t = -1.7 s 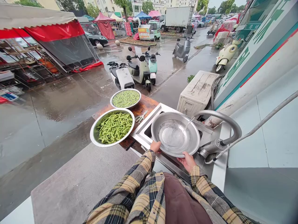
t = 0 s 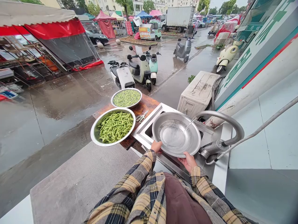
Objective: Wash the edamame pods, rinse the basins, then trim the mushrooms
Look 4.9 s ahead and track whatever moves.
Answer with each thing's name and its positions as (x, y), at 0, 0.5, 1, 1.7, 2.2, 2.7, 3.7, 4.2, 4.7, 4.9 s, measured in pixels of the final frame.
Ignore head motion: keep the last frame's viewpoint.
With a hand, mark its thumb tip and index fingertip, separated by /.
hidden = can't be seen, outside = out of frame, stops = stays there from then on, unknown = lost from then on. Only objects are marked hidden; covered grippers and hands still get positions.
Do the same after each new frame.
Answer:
empty stainless steel basin: (176, 134) (177, 135) (177, 136) (173, 134) (150, 118) (131, 110) (148, 118) (164, 133) (171, 139) (172, 141)
right hand: (183, 152)/(183, 151) (182, 153)/(183, 152) (183, 154)/(183, 153) (181, 151)/(182, 149) (161, 128)/(162, 126) (138, 107)/(143, 107) (159, 131)/(160, 130) (168, 151)/(170, 149) (171, 159)/(174, 155) (173, 161)/(177, 159)

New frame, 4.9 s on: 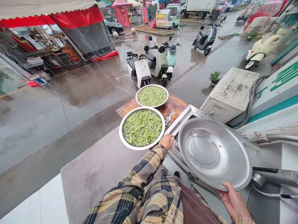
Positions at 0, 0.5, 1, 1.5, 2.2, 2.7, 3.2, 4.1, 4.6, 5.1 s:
empty stainless steel basin: (214, 153) (216, 149) (216, 146) (222, 147) (217, 146) (210, 140) (205, 144) (224, 148) (220, 147) (206, 143)
scissors with pale green handles: (169, 118) (171, 114) (171, 113) (180, 125) (184, 155) (175, 151) (189, 134) (183, 123) (185, 156) (180, 160)
left hand: (173, 140)/(174, 137) (173, 118)/(171, 116) (175, 116)/(171, 114) (183, 121)/(183, 123) (193, 147)/(190, 145) (187, 141)/(183, 142) (203, 141)/(203, 138) (193, 124)/(184, 121) (191, 147)/(191, 145) (183, 149)/(182, 144)
right hand: (222, 181)/(223, 177) (227, 175)/(226, 175) (231, 169)/(229, 171) (227, 171)/(226, 169) (224, 172)/(223, 167) (222, 166)/(222, 165) (220, 168)/(221, 169) (232, 174)/(231, 173) (231, 172)/(229, 168) (245, 163)/(244, 159)

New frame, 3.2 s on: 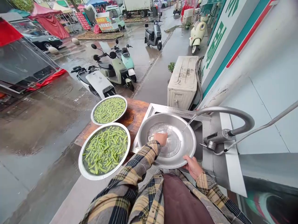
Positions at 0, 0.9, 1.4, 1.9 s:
empty stainless steel basin: (167, 141) (183, 136) (178, 138) (167, 140)
scissors with pale green handles: (154, 137) (140, 132) (152, 163) (149, 169)
left hand: (166, 139)/(166, 135) (148, 129)/(142, 128) (156, 150)/(157, 148) (150, 156)/(150, 150)
right hand: (182, 157)/(184, 157) (193, 157)/(194, 155) (191, 156)/(191, 152) (201, 141)/(201, 137)

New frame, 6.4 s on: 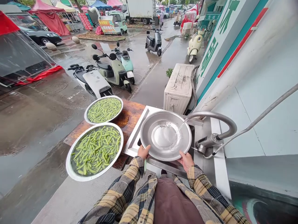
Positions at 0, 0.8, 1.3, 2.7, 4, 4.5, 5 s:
scissors with pale green handles: hidden (134, 165) (147, 155) hidden (147, 165) stops
left hand: (152, 145)/(148, 146) (133, 147)/(133, 146) (142, 142)/(141, 144) (147, 146)/(145, 145) (149, 149)/(148, 146) (149, 148)/(148, 145) (149, 146)/(148, 144)
right hand: (178, 151)/(180, 150) (182, 156)/(180, 158) (152, 164)/(147, 153) (176, 151)/(177, 150) (190, 146)/(187, 147) (191, 146)/(189, 147) (191, 144)/(189, 142)

